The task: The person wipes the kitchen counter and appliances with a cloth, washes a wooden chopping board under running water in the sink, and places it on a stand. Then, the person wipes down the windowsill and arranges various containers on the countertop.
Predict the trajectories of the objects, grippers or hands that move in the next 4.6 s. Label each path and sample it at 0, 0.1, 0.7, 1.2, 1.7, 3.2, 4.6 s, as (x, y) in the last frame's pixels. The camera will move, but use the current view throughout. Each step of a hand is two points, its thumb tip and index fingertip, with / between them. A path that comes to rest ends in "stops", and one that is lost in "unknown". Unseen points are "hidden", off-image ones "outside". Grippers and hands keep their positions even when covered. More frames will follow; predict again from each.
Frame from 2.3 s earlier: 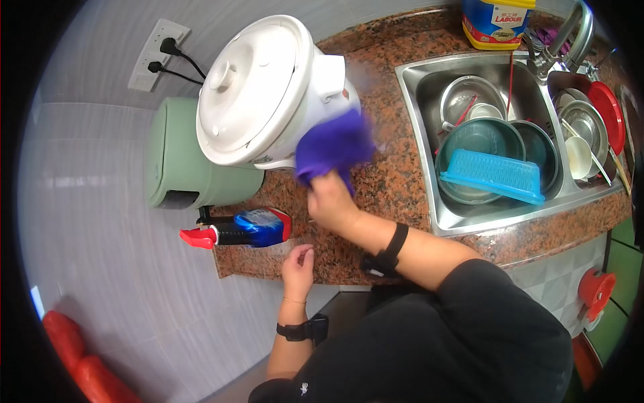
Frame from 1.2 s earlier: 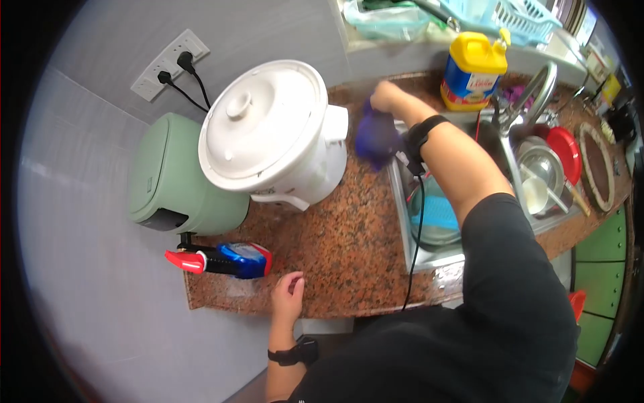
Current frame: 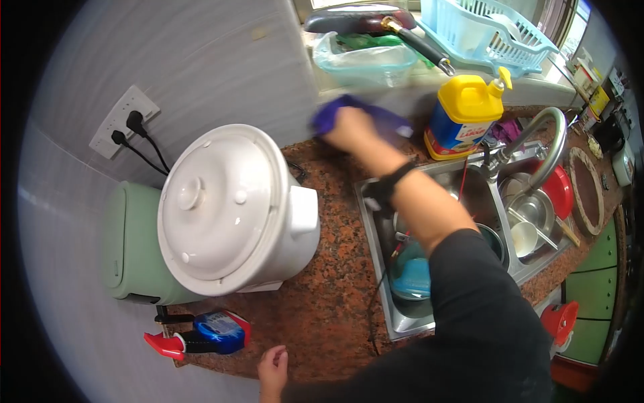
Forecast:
dark purple cloth: (360, 115) (305, 127) (363, 142) (347, 259) (309, 342) hidden (536, 63)
left hand: (283, 351)/(281, 346) (290, 347)/(287, 341) (301, 352)/(298, 345) (305, 355)/(302, 346) (272, 367)/(270, 359) outside/(391, 1) (497, 32)/(478, 4)
right hand: (328, 128)/(338, 125) (304, 124)/(314, 119) (354, 153)/(352, 143) (343, 288)/(332, 266) (323, 365)/(302, 354) unknown

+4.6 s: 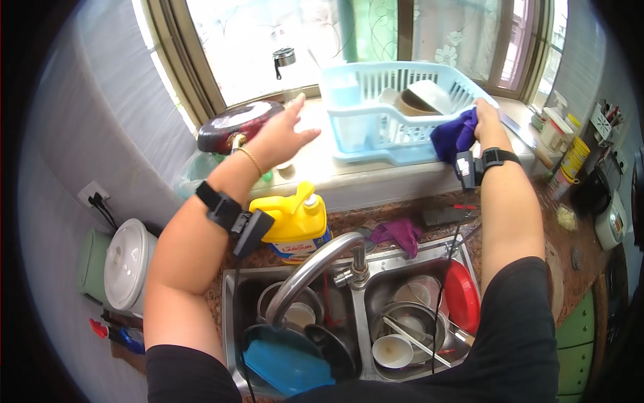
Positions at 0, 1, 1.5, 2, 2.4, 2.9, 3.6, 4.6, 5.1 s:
dark purple cloth: (454, 136) (313, 179) (394, 207) (314, 370) (414, 273) (282, 112) (309, 142) (292, 140) (299, 164)
light blue dish rack: (402, 113) (412, 96) stops
dark red frying pan: (240, 126) (240, 126) (240, 126) (240, 126) (239, 126) (228, 108) (216, 123) (226, 128) (237, 128)
small white spoon: (284, 167) (274, 163) (365, 138) (318, 337) (314, 352) stops
left hand: (313, 130)/(301, 97) (173, 217)/(171, 205) (146, 247)/(144, 237) (200, 193)/(192, 175) (251, 169)/(229, 155) (182, 138)/(181, 144) (165, 164)/(169, 169) (174, 175)/(185, 169) (187, 178)/(193, 175)
right hand: (476, 95)/(472, 98) (285, 172)/(279, 159) (392, 138)/(415, 130) (312, 346)/(317, 341) (401, 242)/(412, 219) (262, 73)/(271, 64) (284, 139)/(282, 141) (300, 152)/(293, 151) (315, 160)/(299, 173)

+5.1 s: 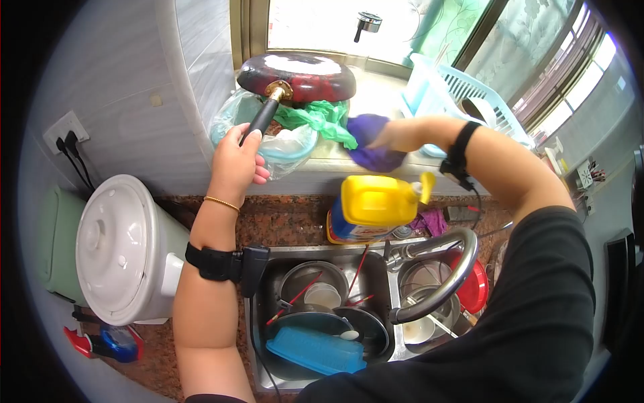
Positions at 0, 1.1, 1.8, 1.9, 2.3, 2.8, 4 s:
dark purple cloth: (370, 141) (405, 165) (522, 337) (400, 382) (385, 181) (293, 180) (210, 187)
yellow detergent jug: (372, 208) (230, 359) (165, 353) (165, 361) stops
left hand: (258, 127)/(252, 123) outside/(197, 395) (146, 386)/(126, 369) (142, 391)/(114, 373) outside (241, 392)/(238, 382) (239, 390)/(238, 381)
right hand: (391, 143)/(368, 150) (439, 176)/(432, 177) (557, 384)/(558, 334) outside (390, 195)/(407, 191) (303, 187)/(305, 185) (212, 192)/(212, 184)

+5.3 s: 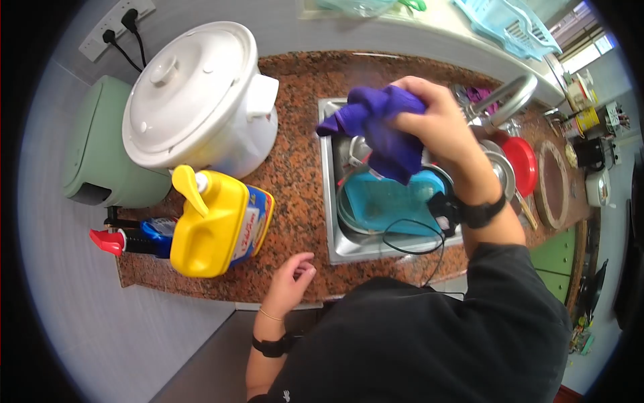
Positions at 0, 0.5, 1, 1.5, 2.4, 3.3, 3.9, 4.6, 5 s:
dark purple cloth: (380, 126) (628, 264) (564, 197) (554, 191) stops
dark rectangular whetstone: hidden (512, 104) (512, 104) (512, 104) (520, 111) (563, 139) (364, 87) (323, 84) (324, 78)
small red-handled tool: hidden hidden (527, 105) (527, 105) (531, 113) (579, 135) (389, 82) (347, 79) (332, 71)
left hand: (311, 268)/(311, 254) (399, 255)/(402, 238) (529, 173)/(526, 162) (494, 110)/(488, 99) (514, 106)/(512, 94) (500, 201)/(495, 185) (415, 191)/(404, 169) (357, 188)/(346, 170) (361, 180)/(354, 162)

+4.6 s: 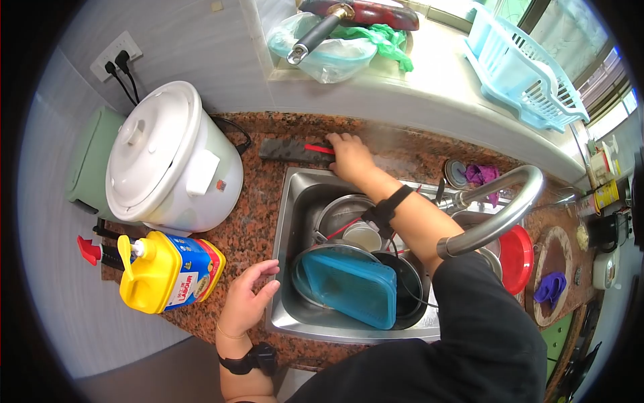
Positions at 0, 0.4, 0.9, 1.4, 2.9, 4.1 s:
magenta rag: (482, 176) (482, 176) (482, 176) (482, 176) (480, 209) (423, 288)
small red-handled tool: (320, 149) (306, 137) stops
round metal sink strainer: (457, 173) (457, 173) (457, 173) hidden (279, 303) (238, 295)
left hand: (278, 282)/(275, 261) (286, 275)/(285, 254) (286, 274)/(286, 252) (321, 278)/(321, 256) (288, 320)/(280, 303) (461, 262)/(456, 256)
right hand: (331, 157)/(331, 135) (320, 146)/(319, 143) (327, 150)/(322, 140) (484, 209)/(482, 205) (494, 198)/(490, 196) (468, 239)/(433, 246)

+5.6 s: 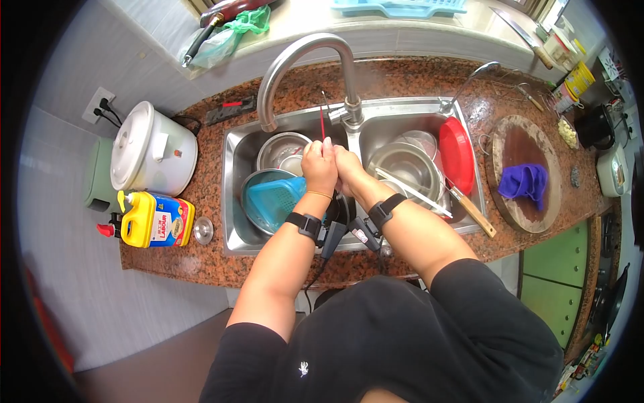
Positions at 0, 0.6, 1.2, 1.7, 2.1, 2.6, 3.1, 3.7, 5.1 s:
magenta rag: hidden hidden (351, 157) (376, 147) (370, 219) (372, 168) (235, 280) (66, 297) (161, 277)
round metal sink strainer: (203, 231) (203, 231) (203, 231) (203, 231) (203, 231) (203, 231) (203, 231) (203, 231) (231, 223)
left hand: (327, 136)/(326, 148) (328, 145)/(327, 154) (329, 152)/(330, 162) (369, 164)/(357, 116) (359, 227)/(349, 207) (336, 198)/(331, 189) (192, 301)/(189, 291) (53, 278)/(53, 272) (220, 234)/(217, 213)
right hand: (334, 142)/(328, 159) (340, 157)/(340, 171) (357, 140)/(361, 132) (361, 142)/(363, 138) (425, 194)/(429, 183) (420, 162)/(420, 156) (263, 277)/(262, 269) (55, 267)/(56, 238) (219, 236)/(219, 222)

